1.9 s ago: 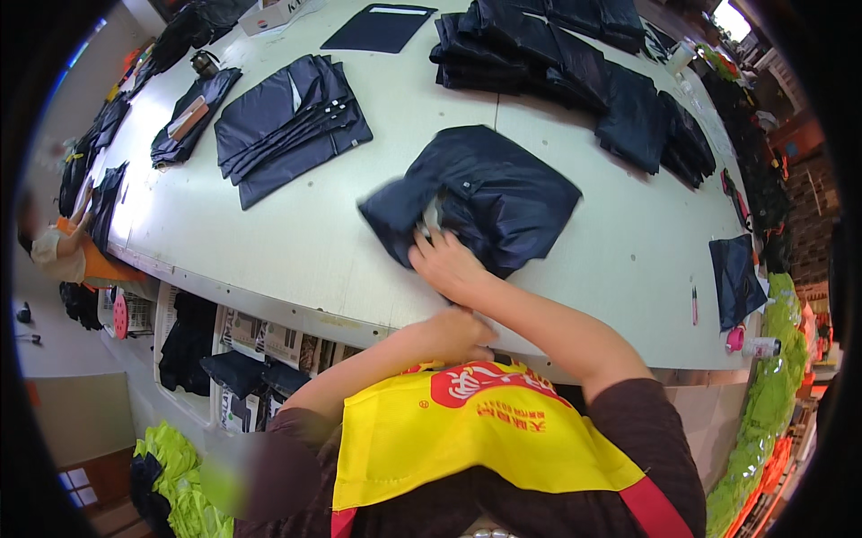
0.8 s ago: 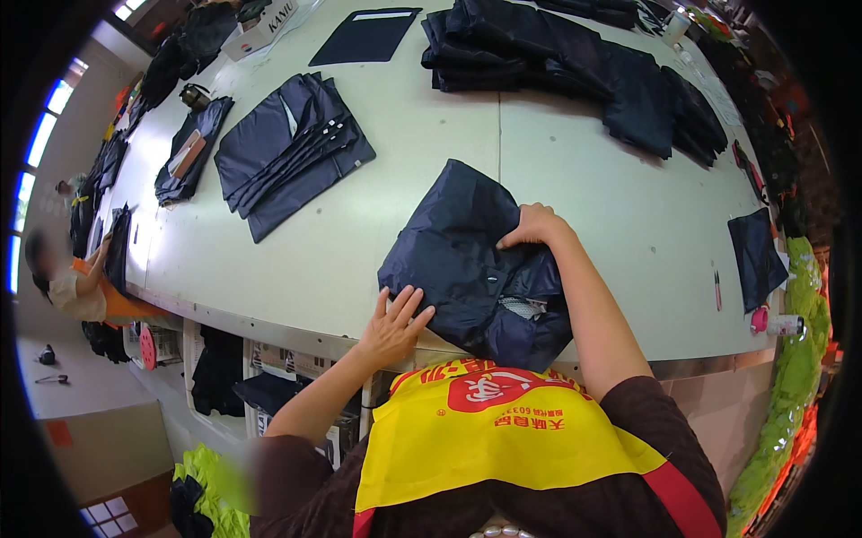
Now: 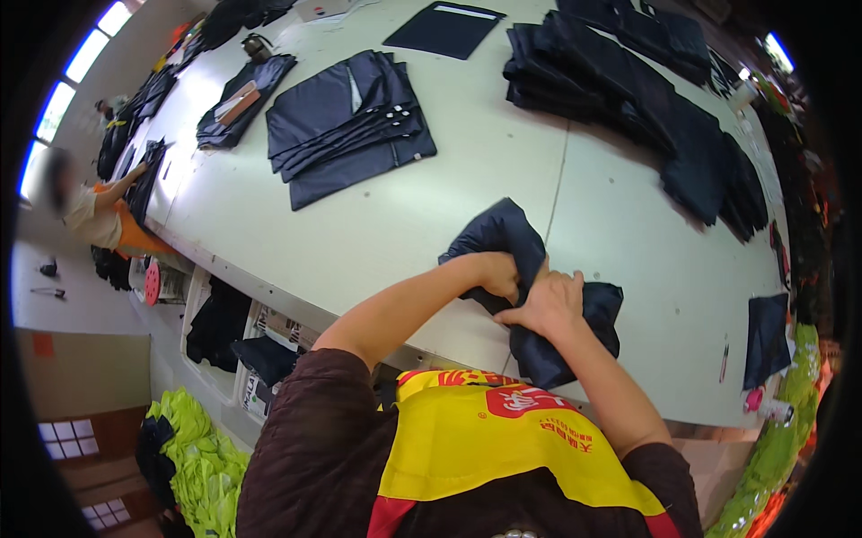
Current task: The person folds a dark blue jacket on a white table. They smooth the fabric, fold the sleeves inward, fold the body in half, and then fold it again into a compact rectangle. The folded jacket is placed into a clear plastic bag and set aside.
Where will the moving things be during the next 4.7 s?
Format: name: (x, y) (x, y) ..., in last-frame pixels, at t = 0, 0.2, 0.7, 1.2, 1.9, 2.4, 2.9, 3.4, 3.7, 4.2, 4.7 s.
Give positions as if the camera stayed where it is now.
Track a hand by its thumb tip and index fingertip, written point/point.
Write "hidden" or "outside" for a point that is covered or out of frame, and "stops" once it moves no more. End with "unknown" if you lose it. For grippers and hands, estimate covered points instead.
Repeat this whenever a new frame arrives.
dark blue jacket: (532, 293) (543, 298) (669, 325) (671, 330) (612, 325) (594, 312) (587, 331) (584, 361) (559, 347) (584, 293) (582, 300)
navy packaging bag with printed front: (330, 105) (330, 105) (333, 101) (515, 245) (520, 238) (553, 222) (557, 207) (589, 259) (587, 258) (605, 251) (614, 263)
left hand: (511, 303)/(510, 290) (519, 290)/(524, 276) (366, 107)/(356, 109) (532, 340)/(532, 333) (517, 272)/(514, 270) (532, 301)/(536, 295) (516, 355)/(524, 322) (500, 369)/(500, 359) (490, 372)/(484, 362) (567, 329)/(564, 330) (552, 334)/(547, 337)
right hand: (507, 320)/(548, 258) (539, 325)/(561, 267) (672, 319)/(668, 324) (683, 329)/(669, 331) (615, 347)/(620, 316) (592, 319)/(600, 298) (583, 313)/(580, 286) (591, 301)/(577, 287) (578, 301)/(570, 287) (593, 263)/(600, 253) (584, 320)/(585, 286)

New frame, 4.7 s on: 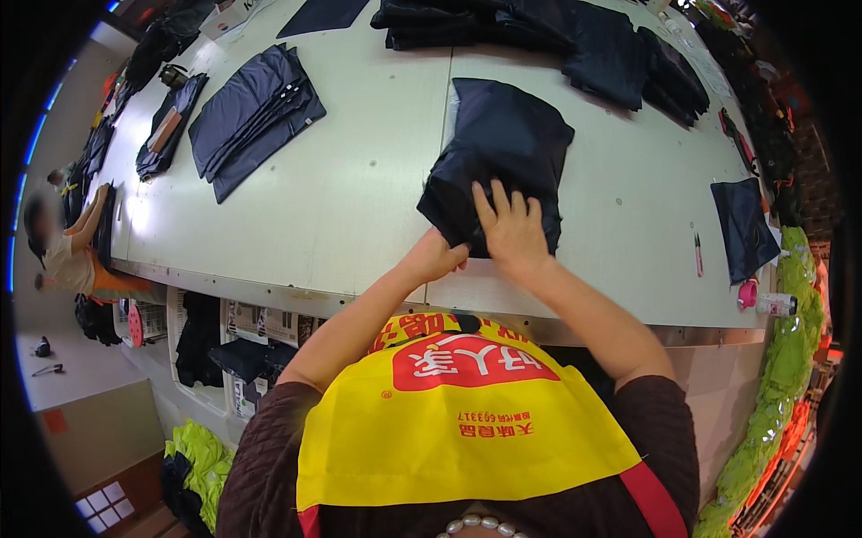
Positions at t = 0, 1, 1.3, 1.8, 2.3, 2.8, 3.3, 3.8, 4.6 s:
dark blue jacket: (485, 202) (493, 236) (500, 224) hidden hidden hidden (503, 240) (472, 242) (433, 225)
navy packaging bag with printed front: (501, 151) (468, 158) (476, 149) (465, 147) (452, 149) (443, 150) (450, 164) (459, 177) (445, 171)
left hand: (468, 248)/(464, 253) (473, 180)/(476, 175) (492, 167)/(492, 167) (508, 183)/(502, 183) (489, 188)/(492, 169) (488, 192)/(486, 175) (485, 220)/(479, 198) (435, 218)/(424, 204) (408, 260)/(406, 262)
right hand: (496, 224)/(481, 185) (474, 222)/(473, 215) (474, 142)/(477, 130) (472, 140)/(476, 123) (447, 157)/(452, 134) (437, 177)/(439, 153) (491, 204)/(493, 181) (448, 505)/(380, 494) (465, 241)/(431, 214)

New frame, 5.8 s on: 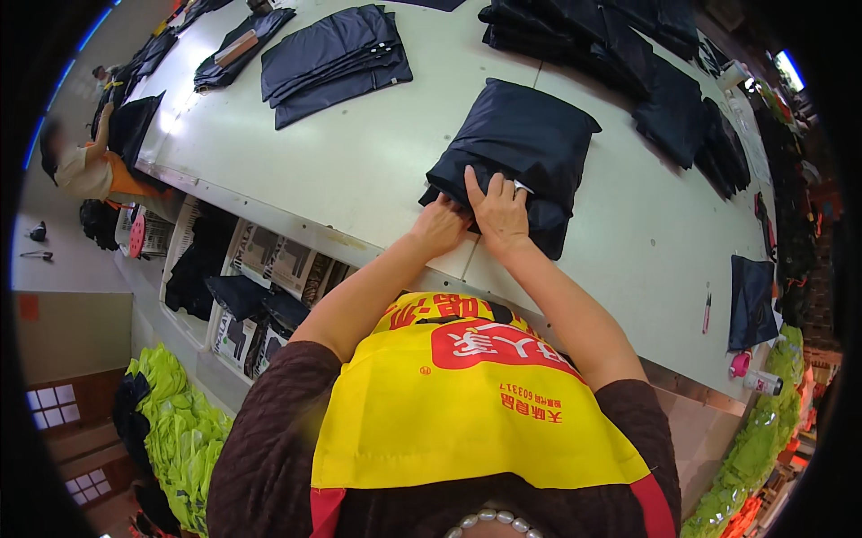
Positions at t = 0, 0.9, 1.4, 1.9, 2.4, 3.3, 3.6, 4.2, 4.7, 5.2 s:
dark blue jacket: (498, 195) (506, 225) (510, 244) (500, 247) (499, 244) (493, 233) (512, 253) (513, 255) (513, 257) hidden
navy packaging bag with printed front: (519, 157) (508, 171) (503, 179) (508, 181) (507, 183) (501, 184) (521, 195) stops
left hand: (468, 226)/(466, 215) (481, 254)/(478, 246) (460, 269)/(452, 257) (458, 265)/(469, 263) (474, 285)/(467, 275) (534, 284)/(534, 272) (490, 284)/(480, 271) (451, 271)/(444, 255) (490, 277)/(484, 258) (515, 274)/(514, 262)
right hand: (488, 192)/(473, 166) (513, 241)/(504, 234) (549, 252)/(544, 202) (540, 266)/(523, 239) (546, 242)/(526, 233) (543, 270)/(539, 267) (558, 280)/(562, 273) (477, 258)/(461, 255) (533, 263)/(527, 248) (532, 272)/(525, 266)

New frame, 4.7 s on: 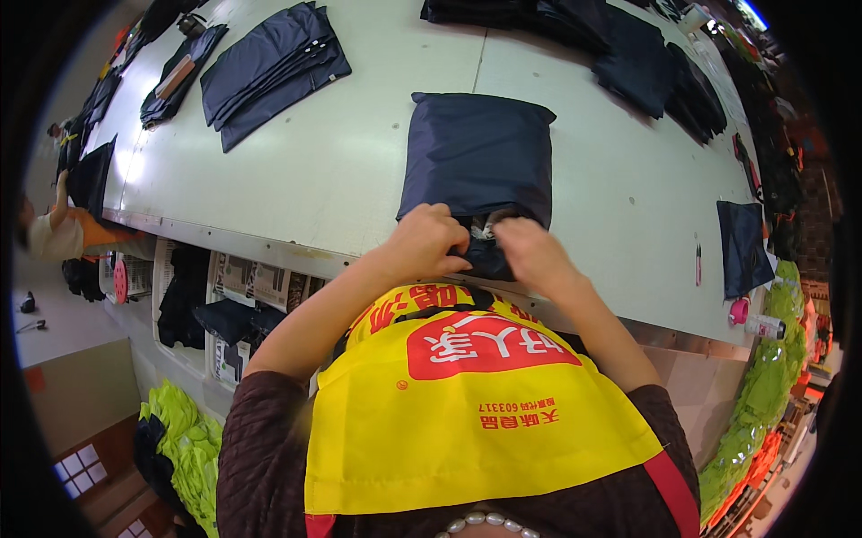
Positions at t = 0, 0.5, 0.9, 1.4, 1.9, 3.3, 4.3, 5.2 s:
navy packaging bag with printed front: (478, 168) (478, 171) (476, 159) (486, 168) (489, 171) (493, 150) (328, 280) (254, 278)
left hand: (461, 268)/(451, 249) (486, 260)/(482, 248) (488, 232)/(486, 223) (505, 220)/(500, 215) (502, 222)/(494, 219) (472, 196)/(446, 173) (287, 338)/(273, 339) (336, 359)/(333, 345)
right hand: (504, 244)/(496, 230) (504, 255)/(497, 249) (519, 202)/(515, 195) (552, 217)/(561, 184) (559, 220)/(566, 230) (543, 255)/(539, 212) (360, 302)/(355, 274) (431, 332)/(438, 318)

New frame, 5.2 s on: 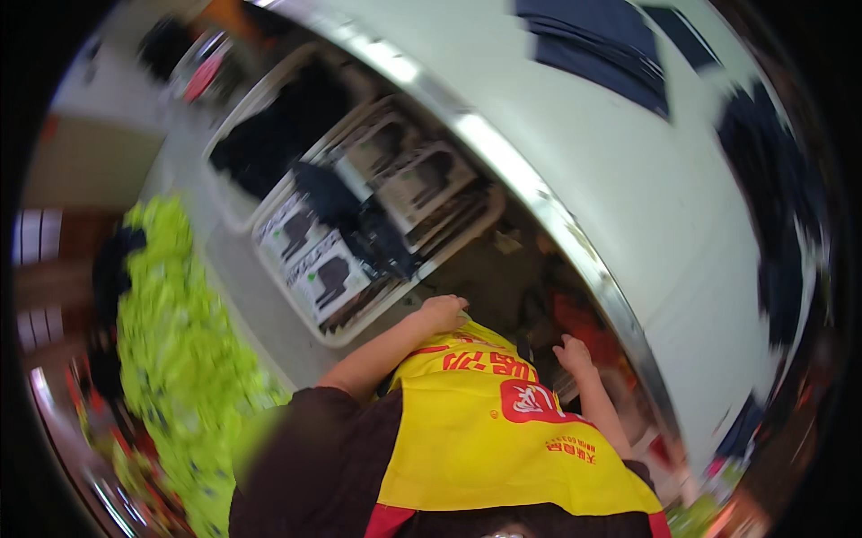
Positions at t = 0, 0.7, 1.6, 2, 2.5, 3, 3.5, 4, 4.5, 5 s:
dark blue hooded jacket: hidden (622, 498) (616, 488) (640, 507) outside outside (663, 446) (635, 477) (630, 490) (699, 303)
left hand: (462, 322)/(461, 305) (670, 404)/(685, 399) unknown
right hand: (552, 349)/(561, 340) (512, 431)/(510, 432) (541, 436)/(539, 435) (587, 477)/(574, 480) outside outside outside outside/(672, 533) outside unknown

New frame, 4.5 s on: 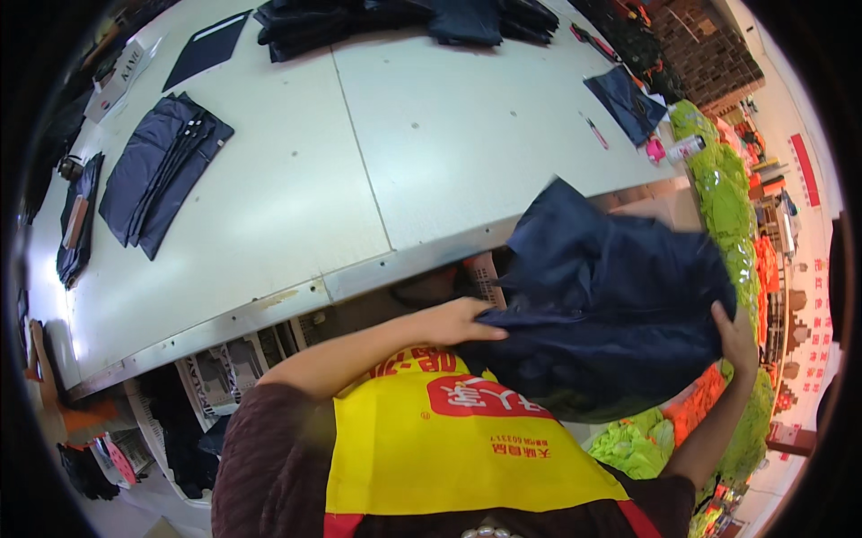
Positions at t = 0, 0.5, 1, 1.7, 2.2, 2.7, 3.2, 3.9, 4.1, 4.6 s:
dark blue hooded jacket: (606, 309) (433, 149) (375, 175) (387, 145) (364, 133) (364, 139) (353, 149) (380, 114) (377, 115) (384, 143)
left hand: (503, 342)/(504, 329) (145, 82)/(146, 45) (331, 202)/(310, 171) (433, 136)/(425, 117) (402, 117)/(387, 101) (348, 199)/(363, 197) (349, 185)/(345, 183) (380, 140)/(389, 145) (325, 143)/(357, 161) (323, 146)/(338, 131)
right hand: (716, 315)/(719, 301) (693, 7)/(711, 30) (469, 189)/(471, 151) (442, 49)/(450, 47) (419, 87)/(408, 76) (429, 120)/(422, 117) (407, 152)/(413, 150) (378, 209)/(375, 216) (401, 191)/(404, 199) (507, 163)/(492, 154)

